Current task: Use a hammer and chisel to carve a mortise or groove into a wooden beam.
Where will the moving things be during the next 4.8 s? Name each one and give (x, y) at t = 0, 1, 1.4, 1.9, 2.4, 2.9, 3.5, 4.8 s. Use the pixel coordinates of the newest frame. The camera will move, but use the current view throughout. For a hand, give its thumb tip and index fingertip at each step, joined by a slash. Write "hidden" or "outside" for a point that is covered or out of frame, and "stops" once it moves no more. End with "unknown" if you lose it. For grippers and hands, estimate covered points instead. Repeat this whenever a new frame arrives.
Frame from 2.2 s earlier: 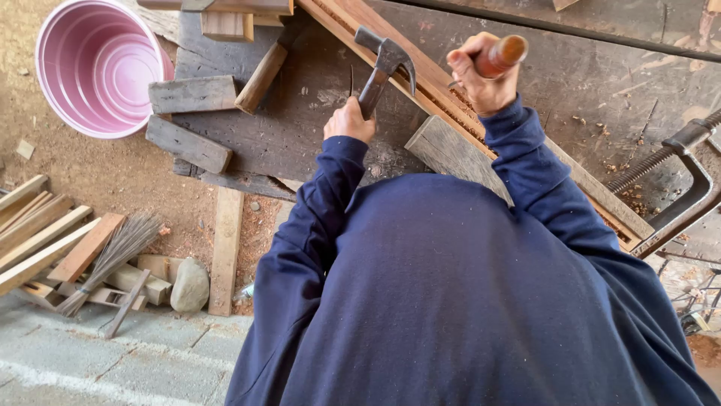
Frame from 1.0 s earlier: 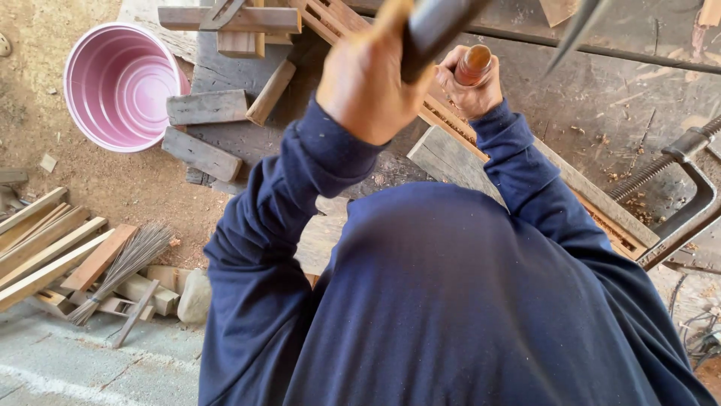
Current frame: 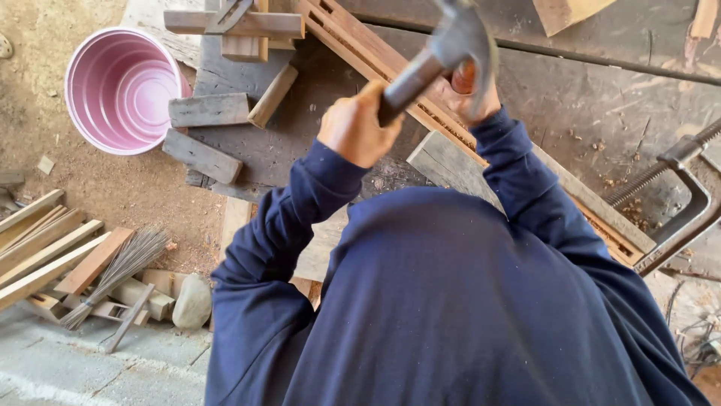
claw hammer: (426, 68) (374, 95) stops
wooden-handled chisel: (463, 79) (429, 41) (466, 64) (537, 143) (513, 99) (504, 95) (495, 95) (476, 94)
left hand: (399, 116)/(387, 103) (363, 133)/(350, 125) stops
right hand: (434, 79)/(439, 81) (400, 51)/(409, 60) (436, 59)/(446, 70) (528, 127)/(527, 130) (498, 83)/(499, 87) (478, 78)/(483, 84) (467, 80)/(472, 86) (444, 81)/(455, 88)

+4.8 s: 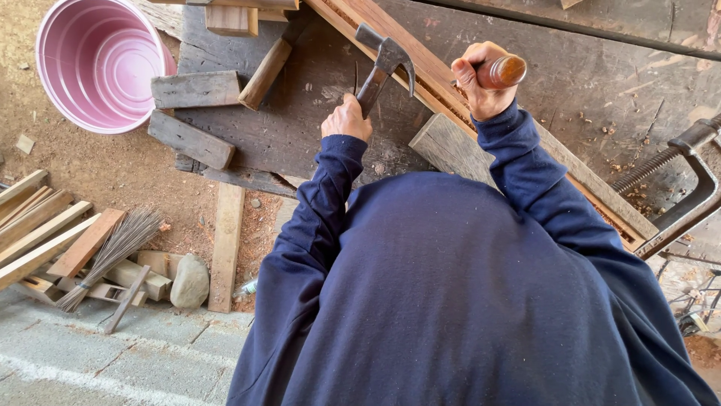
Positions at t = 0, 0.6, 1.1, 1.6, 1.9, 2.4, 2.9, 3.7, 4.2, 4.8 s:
claw hammer: (377, 77) (377, 75) (411, 18) (509, 61) (517, 41) (513, 19) (530, 37) (368, 76) (377, 93) (372, 97)
wooden-handled chisel: (489, 76) (489, 79) (479, 76) (483, 76) (485, 76) (488, 77) (479, 79) (466, 82) (458, 81) (413, 37)
left hand: (366, 116)/(352, 109) (364, 115)/(351, 107) (401, 66)/(384, 55) (439, 105)/(437, 74) (437, 92)/(434, 60) (471, 72)/(455, 14) (456, 96)/(441, 61) (369, 117)/(350, 111) (370, 129)/(357, 123) (370, 131)/(353, 124)
right hand: (455, 61)/(465, 68) (455, 65)/(466, 69) (445, 64)/(456, 70) (466, 62)/(468, 62) (457, 55)/(465, 53) (460, 50)/(461, 21) (464, 53)/(454, 46) (434, 70)/(443, 77) (428, 71)/(435, 77) (386, 42)/(393, 47)

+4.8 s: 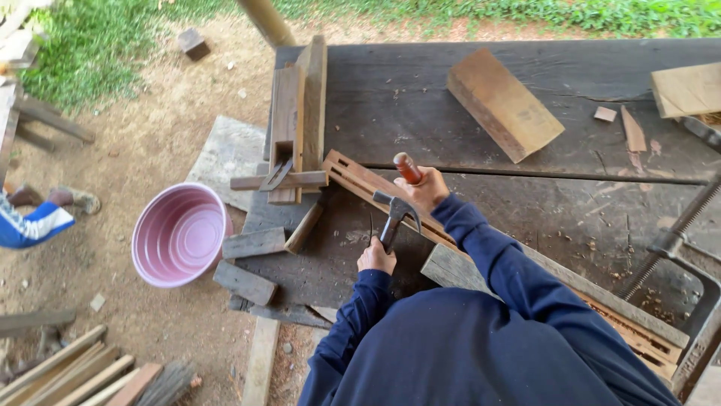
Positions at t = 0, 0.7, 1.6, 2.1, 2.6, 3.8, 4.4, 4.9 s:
wooden-handled chisel: (415, 178) (463, 202) (518, 226) (497, 192) (485, 197) (491, 196) (467, 181) (459, 181)
left hand: (393, 249)/(379, 245) (386, 242)/(372, 242) (390, 231)/(377, 229) stops
right hand: (397, 183)/(402, 185) (440, 198)/(445, 205) (499, 212)/(502, 219) (480, 180)/(481, 185) (464, 186)/(466, 191) (473, 184)/(473, 188) (443, 177)/(447, 181) (433, 181)/(438, 184)

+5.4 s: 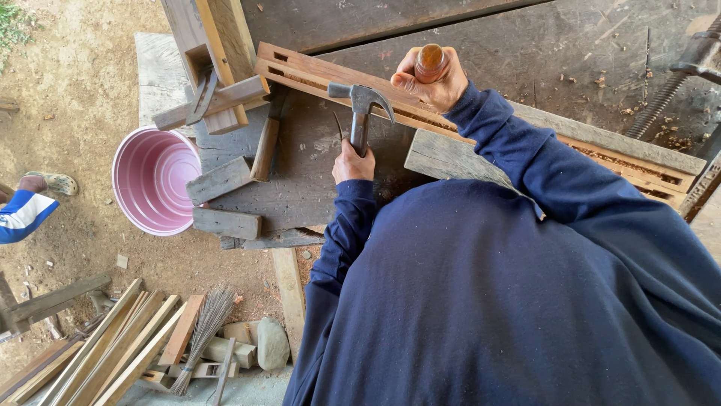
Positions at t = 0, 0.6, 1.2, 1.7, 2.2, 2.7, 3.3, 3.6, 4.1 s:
claw hammer: (359, 120) (359, 120) (360, 120) (360, 119) (328, 96) (404, 84) (396, 91) (364, 67) (353, 86)
wooden-handled chisel: (428, 70) (425, 70) (425, 69) (426, 72) (425, 80) (427, 81) (417, 88) (406, 85) (411, 57)
left hand: (367, 145)/(353, 145) (367, 145)/(353, 145) (367, 145)/(354, 147) (367, 145)/(353, 146) (351, 122)/(340, 137) (398, 125)/(381, 117) (390, 134)/(371, 120) (385, 110)/(361, 115) (373, 127)/(357, 129)
right hand: (392, 83)/(400, 81) (389, 86)/(397, 84) (390, 85)/(399, 83) (392, 87)/(399, 86) (393, 93)/(397, 95) (401, 88)/(397, 57) (392, 96)/(389, 79) (387, 102)/(388, 92) (379, 83)/(377, 71)

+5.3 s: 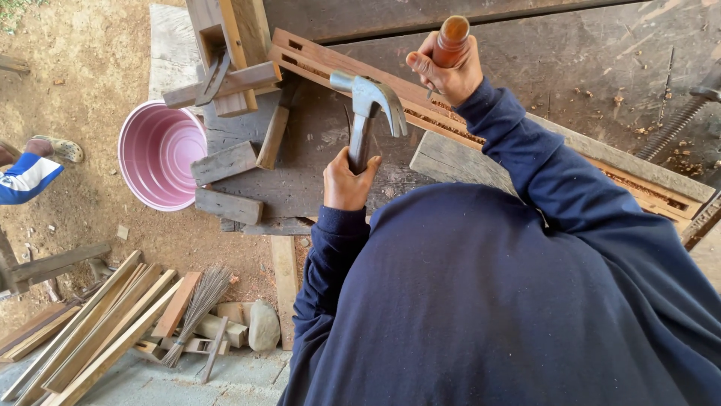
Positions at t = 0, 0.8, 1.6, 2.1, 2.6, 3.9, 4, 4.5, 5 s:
claw hammer: (362, 123) (359, 118) (380, 100) (354, 98) (356, 136) (354, 150) stops
wooden-handled chisel: (445, 56) (434, 69) (435, 86) (416, 57) (381, 34) (471, 72) (471, 71) (453, 70) (447, 69)
left hand: (378, 157)/(363, 165) (376, 150)/(363, 157) (383, 135)/(359, 133) (371, 133)/(357, 140) (372, 164)/(362, 167) (366, 172)/(356, 176) stops
right hand: (410, 56)/(421, 63) (402, 76)/(414, 80) (425, 104)/(409, 66) (391, 77)/(386, 68) (355, 47)/(369, 54) (440, 62)/(449, 68) (439, 62)/(447, 68) (418, 67)/(428, 71) (412, 66)/(422, 70)

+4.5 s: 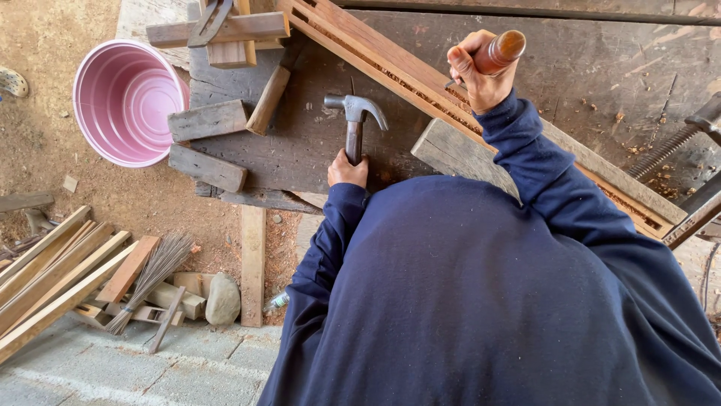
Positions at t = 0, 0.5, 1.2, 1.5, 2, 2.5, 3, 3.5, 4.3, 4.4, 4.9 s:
claw hammer: (354, 130) (355, 130) (346, 129) (373, 95) (480, 82) (473, 71) (462, 97) (451, 82) (350, 115) (355, 113) (368, 117)
wooden-handled chisel: (487, 61) (481, 58) (474, 74) (472, 78) (466, 78) (460, 77) (455, 77) (464, 71) (481, 58) (504, 96) (522, 96)
left hand: (365, 155)/(353, 157) (365, 155)/(352, 157) (360, 151)/(351, 156) (380, 121)/(364, 122) (417, 123)/(409, 97) (416, 119)/(408, 97) (410, 134)/(406, 101) (408, 127)/(400, 108) (360, 149)/(347, 147) (363, 147)/(351, 146) (377, 148)/(365, 148)
right hand: (452, 51)/(459, 57) (446, 49)/(453, 55) (438, 74)/(446, 76) (442, 80)/(442, 73) (443, 86)/(447, 80) (452, 77)/(447, 67) (436, 71)/(443, 72) (427, 70)/(434, 70) (451, 48)/(457, 57) (485, 74)/(489, 82) (508, 74)/(508, 80)

